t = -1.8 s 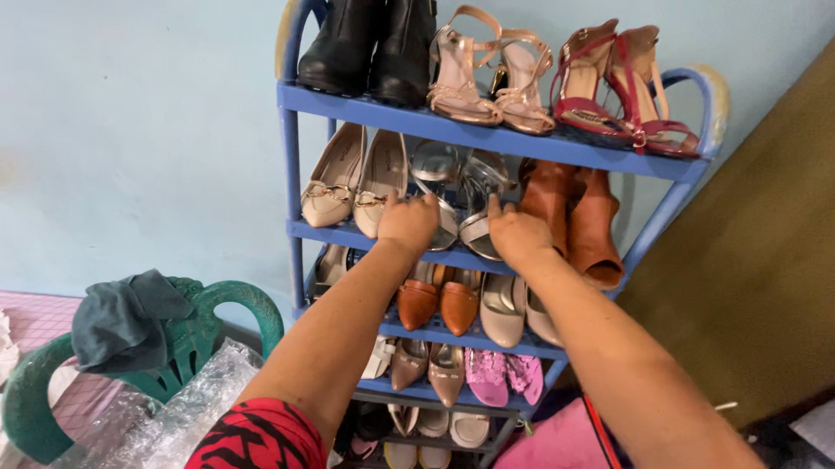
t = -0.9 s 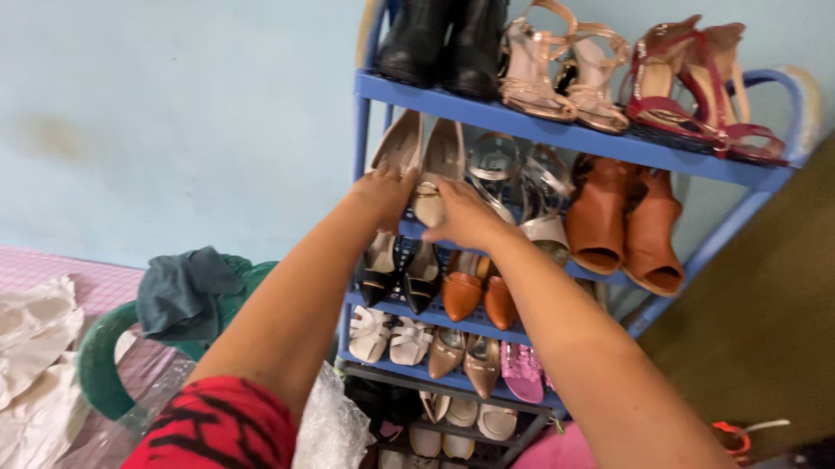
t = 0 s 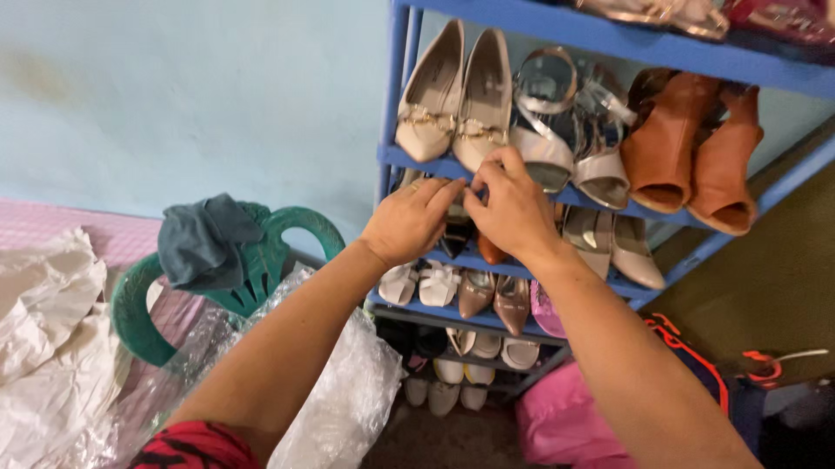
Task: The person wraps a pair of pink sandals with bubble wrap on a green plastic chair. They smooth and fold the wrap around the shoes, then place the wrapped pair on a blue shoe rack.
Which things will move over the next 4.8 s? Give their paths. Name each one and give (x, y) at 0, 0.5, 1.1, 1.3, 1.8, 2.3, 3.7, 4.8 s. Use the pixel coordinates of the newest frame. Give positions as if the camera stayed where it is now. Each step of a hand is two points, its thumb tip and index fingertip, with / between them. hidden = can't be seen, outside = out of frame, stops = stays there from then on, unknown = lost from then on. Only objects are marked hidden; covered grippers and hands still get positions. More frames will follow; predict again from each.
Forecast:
left hand: (440, 222)/(458, 183) (409, 248)/(415, 214) (422, 261)/(428, 215) (460, 279)/(473, 226) (495, 254)/(515, 217) (490, 298)/(505, 226) (588, 284)/(606, 255) (495, 389)/(515, 341)
right hand: (468, 192)/(482, 184) (433, 259)/(448, 225) (453, 247)/(469, 223) (509, 247)/(529, 217) (525, 292)/(536, 220) (532, 296)/(533, 233) (625, 291)/(627, 254) (513, 364)/(532, 320)

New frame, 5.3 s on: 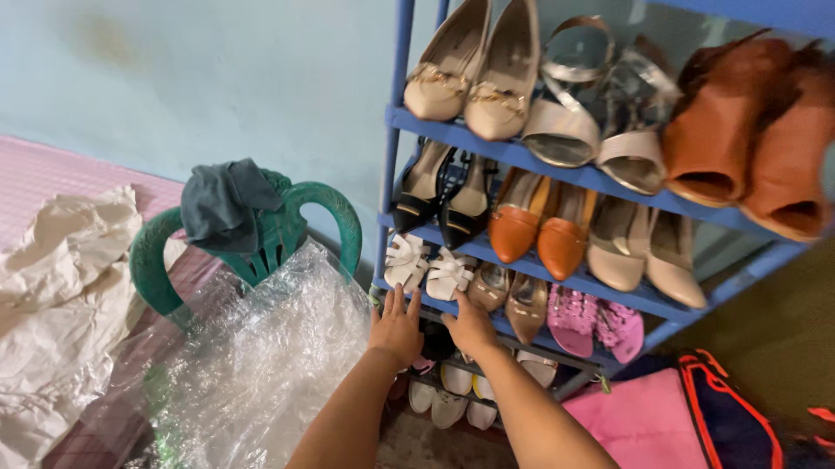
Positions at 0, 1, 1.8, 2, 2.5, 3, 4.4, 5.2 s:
pink flowered sandal: (571, 320) (571, 320) (571, 320) (571, 320) (569, 322) (569, 331) (575, 332) (576, 372)
pink flowered sandal: (620, 330) (620, 330) (620, 330) (620, 330) (611, 328) (601, 347) (601, 356) (604, 429)
left hand: (420, 336)/(414, 288) (408, 306)/(402, 282) (482, 292)/(482, 281) (475, 313)/(482, 286) (549, 316)/(546, 294) (545, 324)/(541, 309) (564, 350)/(552, 334) (578, 390)/(582, 379)
right hand: (443, 315)/(456, 288) (432, 300)/(432, 301) (497, 316)/(513, 311) (500, 313)/(513, 302) (591, 303)/(597, 294) (607, 303)/(612, 292) (578, 315)/(590, 285) (591, 379)/(609, 382)

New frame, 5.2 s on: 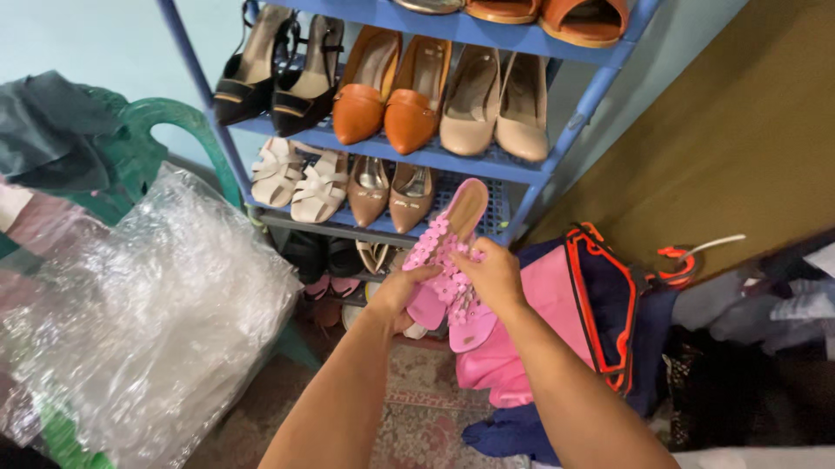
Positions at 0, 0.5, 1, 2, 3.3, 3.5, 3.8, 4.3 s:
pink flowered sandal: (442, 254) (378, 302) (343, 313) (446, 264) (462, 255) (463, 248) (456, 230) (451, 192)
pink flowered sandal: (468, 300) (422, 359) (385, 364) (493, 298) (490, 260) (487, 256) (482, 238) (485, 211)
left hand: (440, 268)/(449, 260) (366, 347)/(385, 329) (332, 355)/(343, 331) (442, 283)/(459, 277) (457, 222)/(454, 217) (461, 206)/(457, 199) (459, 204)/(437, 208) (459, 175)/(417, 150)
right hand: (451, 255)/(470, 256) (422, 283)/(417, 277) (366, 292)/(352, 300) (482, 243)/(476, 238) (494, 190)/(503, 180) (484, 191)/(494, 181) (472, 182)/(487, 167) (446, 172)/(450, 184)

